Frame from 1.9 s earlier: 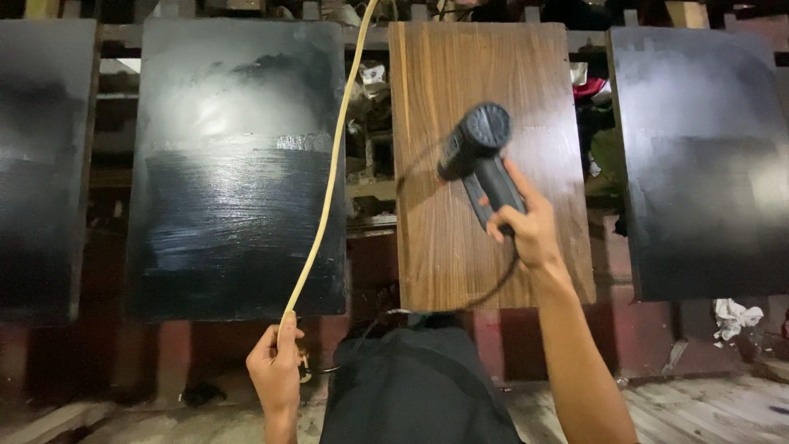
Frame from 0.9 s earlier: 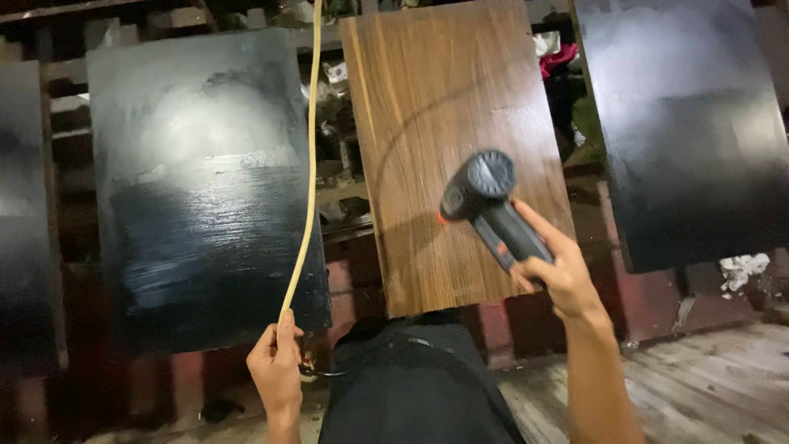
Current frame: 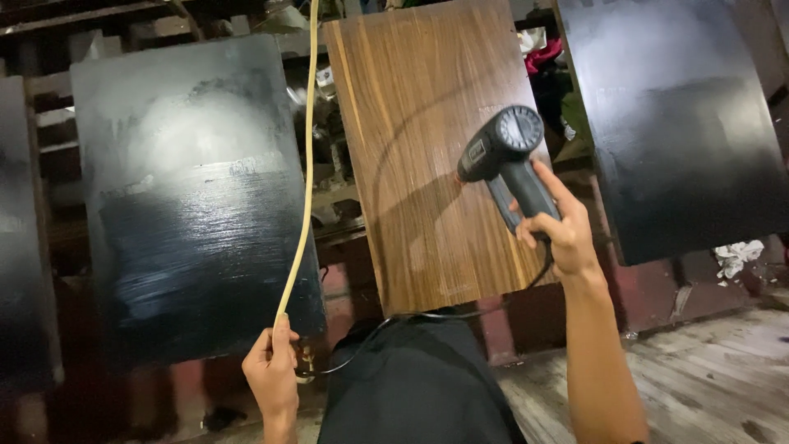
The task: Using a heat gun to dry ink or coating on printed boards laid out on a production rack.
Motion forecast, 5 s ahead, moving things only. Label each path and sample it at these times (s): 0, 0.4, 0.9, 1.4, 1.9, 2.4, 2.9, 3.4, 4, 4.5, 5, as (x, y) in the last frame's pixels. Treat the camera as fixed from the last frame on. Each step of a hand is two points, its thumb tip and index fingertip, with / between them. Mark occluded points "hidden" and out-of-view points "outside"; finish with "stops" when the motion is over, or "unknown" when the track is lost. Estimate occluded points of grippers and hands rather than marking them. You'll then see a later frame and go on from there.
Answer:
left hand: (283, 321)/(299, 343) (277, 328)/(294, 351) (280, 326)/(296, 349) (295, 320)/(309, 345) (298, 324)/(313, 349) (309, 309)/(326, 336) (321, 302)/(337, 328) (334, 308)/(349, 334) (333, 315)/(345, 343) (260, 361)/(281, 383) (50, 402)/(84, 415)
right hand: (530, 224)/(533, 161) (509, 209)/(505, 145) (506, 184)/(512, 121) (566, 279)/(568, 211) (559, 171)/(569, 113) (556, 117)/(562, 63) (555, 121)/(559, 63) (594, 142)/(607, 87) (619, 243)/(618, 181) (549, 191)/(525, 149) (295, 220)/(287, 201)

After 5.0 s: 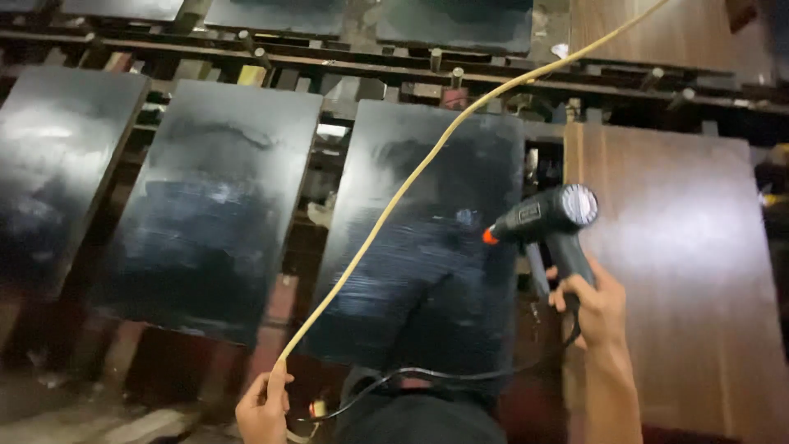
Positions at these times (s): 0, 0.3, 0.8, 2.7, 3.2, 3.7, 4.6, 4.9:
left hand: (280, 359)/(295, 382) (196, 347)/(211, 368) (182, 341)/(199, 362) unknown
right hand: (566, 285)/(555, 264) (476, 255)/(477, 222) (385, 242)/(397, 197) (485, 249)/(514, 214) (495, 251)/(527, 221) (477, 258)/(508, 224) (403, 279)/(420, 232) (384, 273)/(403, 227)

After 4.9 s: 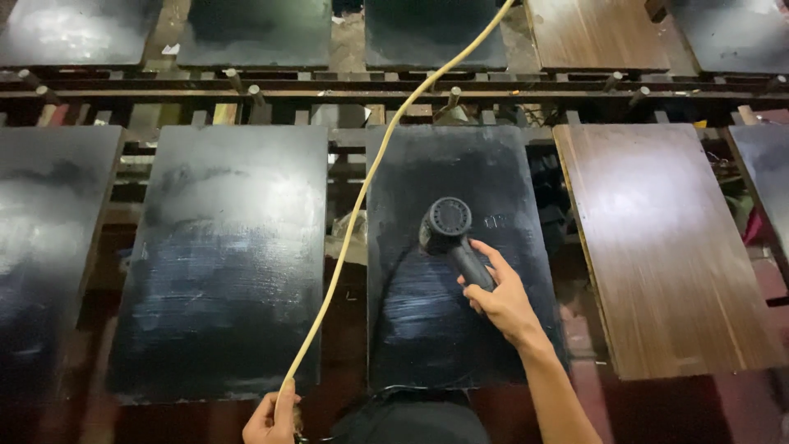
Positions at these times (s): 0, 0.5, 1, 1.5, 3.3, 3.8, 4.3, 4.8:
left hand: (289, 382)/(302, 408) (288, 388)/(299, 411) (281, 393)/(296, 415) (282, 394)/(294, 417) (307, 388)/(321, 405) (340, 397)/(352, 420) (356, 406)/(371, 430) (373, 409)/(387, 427)
right hand: (469, 293)/(468, 245) (463, 295)/(459, 245) (469, 298)/(464, 250) (470, 300)/(463, 252) (521, 300)/(520, 253) (543, 292)/(539, 243) (556, 296)/(540, 249) (564, 299)/(547, 251)

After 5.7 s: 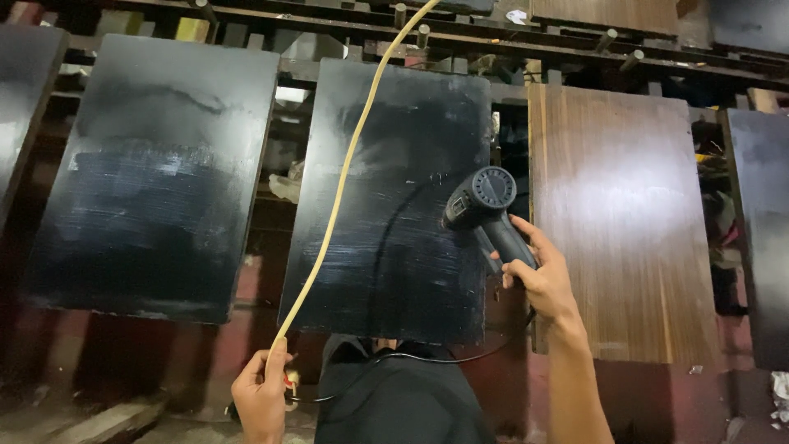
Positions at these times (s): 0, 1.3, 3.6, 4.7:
left hand: (281, 344)/(293, 361) (253, 368)/(270, 388) (162, 367)/(174, 390) (147, 380)/(159, 402)
right hand: (507, 268)/(510, 216) (422, 276)/(408, 227) (329, 320)/(341, 266) (342, 321)/(360, 267)

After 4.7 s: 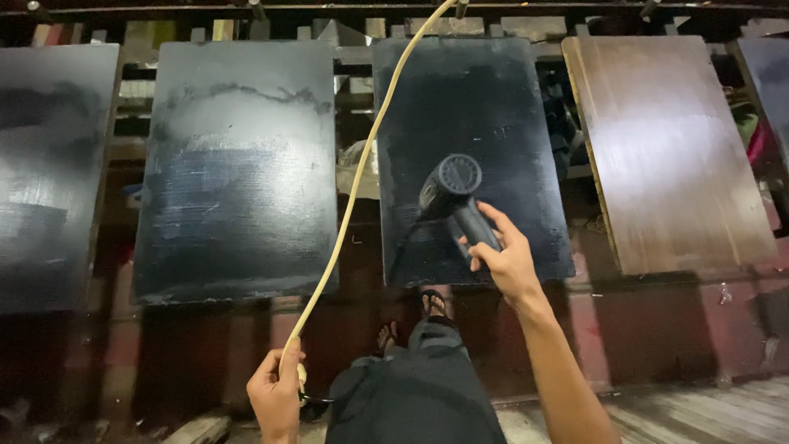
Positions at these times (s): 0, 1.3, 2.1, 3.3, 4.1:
left hand: (294, 343)/(306, 363) (294, 336)/(309, 357) (306, 329)/(317, 348) (346, 276)/(356, 295) (246, 292)/(262, 312)
right hand: (474, 253)/(475, 206) (502, 238)/(502, 197) (519, 240)/(521, 199) (598, 207)/(608, 172) (448, 199)/(439, 156)

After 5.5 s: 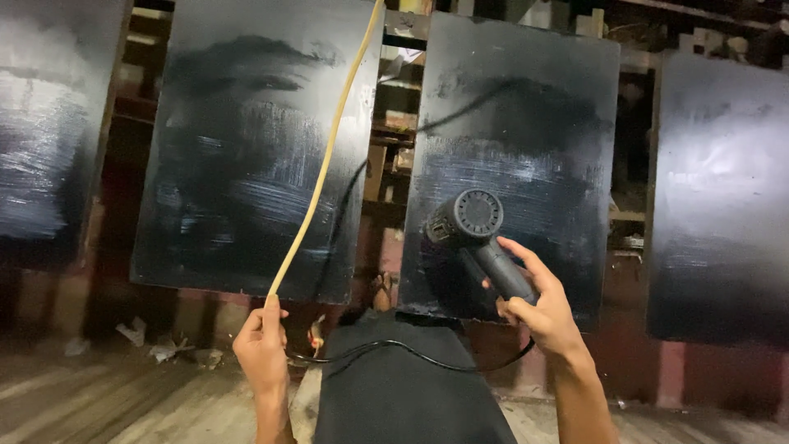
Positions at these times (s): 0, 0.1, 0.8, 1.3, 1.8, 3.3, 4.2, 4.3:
left hand: (271, 301)/(288, 322) (272, 301)/(288, 322) (278, 291)/(289, 313) (289, 293)/(298, 319) (280, 304)/(290, 326) (273, 309)/(285, 331) (290, 296)/(300, 318) (294, 292)/(304, 315)
right hand: (511, 305)/(500, 243) (514, 304)/(508, 243) (498, 301)/(505, 242) (509, 304)/(517, 246) (507, 283)/(521, 226) (493, 218)/(497, 161) (527, 193)/(538, 140) (534, 186)/(549, 136)

